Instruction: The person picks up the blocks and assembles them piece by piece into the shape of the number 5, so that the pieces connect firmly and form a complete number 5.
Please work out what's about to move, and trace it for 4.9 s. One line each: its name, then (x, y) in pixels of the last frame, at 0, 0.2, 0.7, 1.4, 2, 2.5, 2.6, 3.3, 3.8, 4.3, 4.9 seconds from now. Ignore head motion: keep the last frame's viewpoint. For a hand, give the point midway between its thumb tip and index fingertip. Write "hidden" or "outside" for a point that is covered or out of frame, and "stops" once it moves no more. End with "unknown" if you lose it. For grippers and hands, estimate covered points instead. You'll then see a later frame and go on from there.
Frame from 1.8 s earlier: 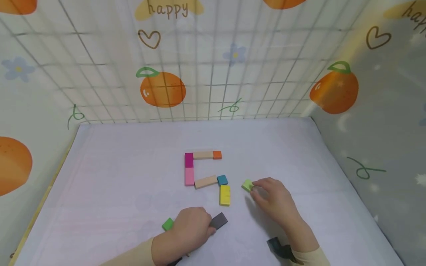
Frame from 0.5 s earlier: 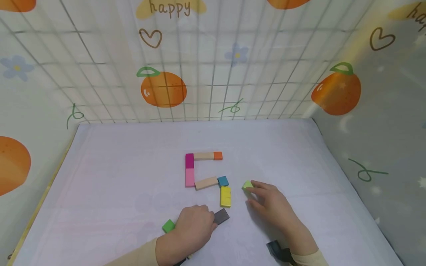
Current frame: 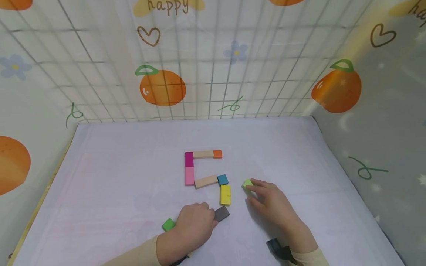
striped natural wood block: hidden hidden hidden hidden (186, 242) (182, 214) (182, 214) (195, 217) stops
green square block: (169, 225) (169, 225) (169, 225) (169, 225) hidden hidden hidden hidden hidden hidden (159, 207)
light lime green square block: (248, 184) (248, 184) (248, 184) (248, 184) (248, 184) (248, 184) (248, 184) (248, 184) (248, 184) (248, 185) (244, 235)
left hand: (226, 219) (226, 219) (226, 219) (225, 220) (197, 235) (190, 213) (192, 211) (207, 209) (209, 208) (209, 208) (181, 202)

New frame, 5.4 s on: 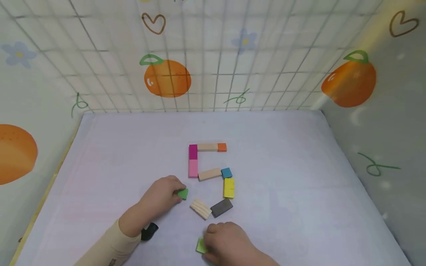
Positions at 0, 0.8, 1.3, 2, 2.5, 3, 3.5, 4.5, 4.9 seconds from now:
light lime green square block: (202, 246) (197, 245) (197, 245) (195, 244) (184, 229) (173, 225) (169, 189) (179, 188) (180, 188)
left hand: (198, 192) (202, 195) (202, 194) (198, 191) (194, 231) (191, 219) (185, 186) (195, 186) (195, 187)
right hand: (220, 249) (212, 246) (213, 247) (210, 245) (199, 244) (209, 241) (224, 223) (230, 217) (231, 217)

